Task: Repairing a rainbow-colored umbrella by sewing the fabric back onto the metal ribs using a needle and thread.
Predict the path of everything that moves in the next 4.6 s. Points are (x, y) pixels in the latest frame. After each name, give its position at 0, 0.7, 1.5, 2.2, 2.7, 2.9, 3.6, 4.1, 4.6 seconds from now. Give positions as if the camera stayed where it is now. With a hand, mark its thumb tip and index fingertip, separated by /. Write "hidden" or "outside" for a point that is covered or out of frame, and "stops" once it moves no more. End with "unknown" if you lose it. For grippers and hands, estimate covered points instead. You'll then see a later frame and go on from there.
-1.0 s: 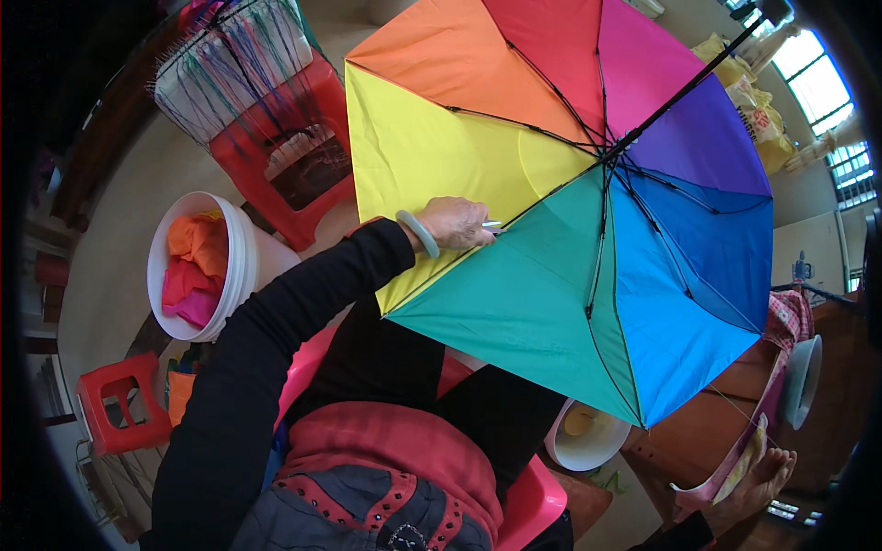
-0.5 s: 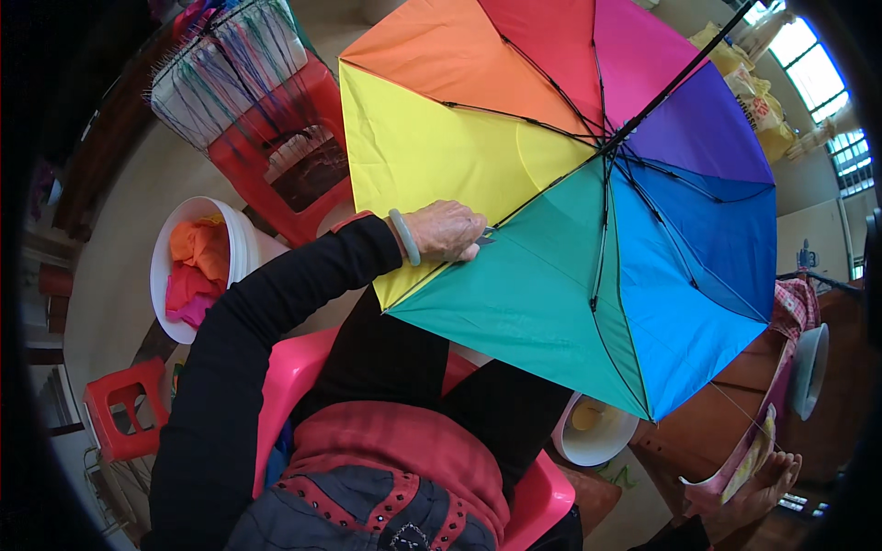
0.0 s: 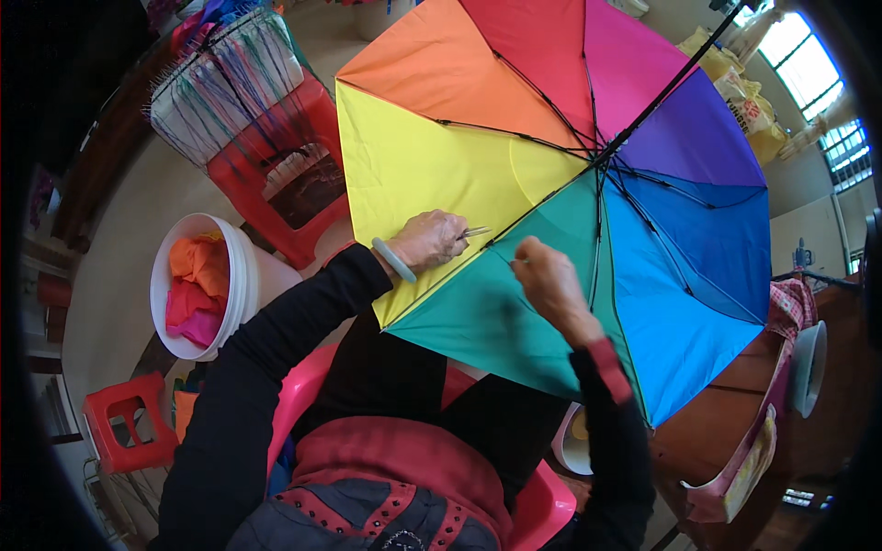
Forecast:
small thread snips: (471, 233) (476, 248) (482, 241) (470, 218) (490, 218) (501, 237) (503, 240) (513, 254) (491, 252)
needle and thread: (513, 260) (497, 252) (563, 259) (778, 513) (708, 371) (708, 370) (693, 373) (615, 315) (531, 260)
left hand: (463, 250)/(451, 241) (460, 261)/(455, 247) (468, 252)/(460, 250) (469, 241)/(470, 238) (478, 233)/(468, 218) (500, 260)/(479, 249) (496, 254)/(488, 255) (503, 269)/(496, 271) (499, 261)/(490, 278)
right hand: (520, 260)/(526, 261) (502, 251)/(507, 252) (572, 260)/(567, 259) (786, 511)/(787, 508) (715, 377)/(712, 374) (705, 373)/(700, 372) (692, 377)/(688, 376) (735, 365)/(735, 356) (529, 263)/(533, 264)

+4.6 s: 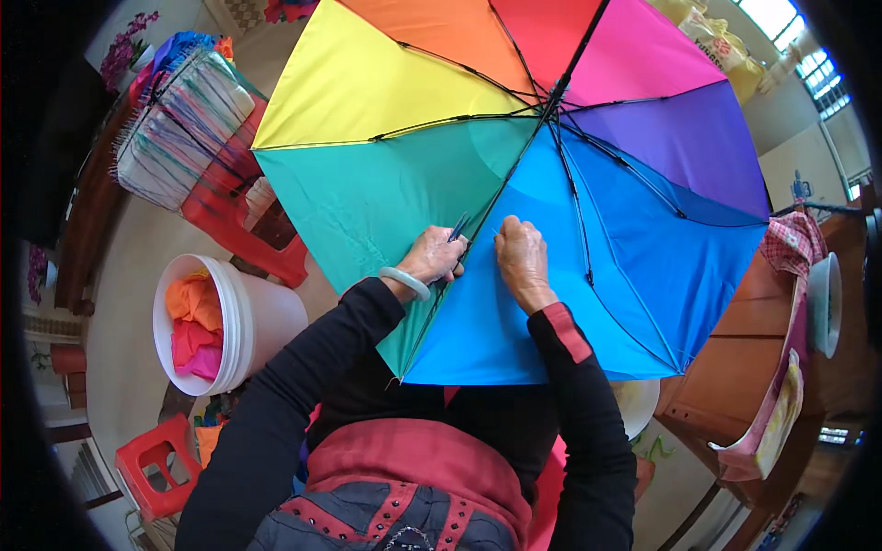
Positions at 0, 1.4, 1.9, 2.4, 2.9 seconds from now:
needle and thread: (500, 231) (484, 250) (485, 259) (479, 254) hidden
right hand: (499, 235)/(504, 235) (490, 250)/(491, 252) (497, 258)/(490, 259) (491, 255)/(487, 257) (834, 340)/(834, 334)

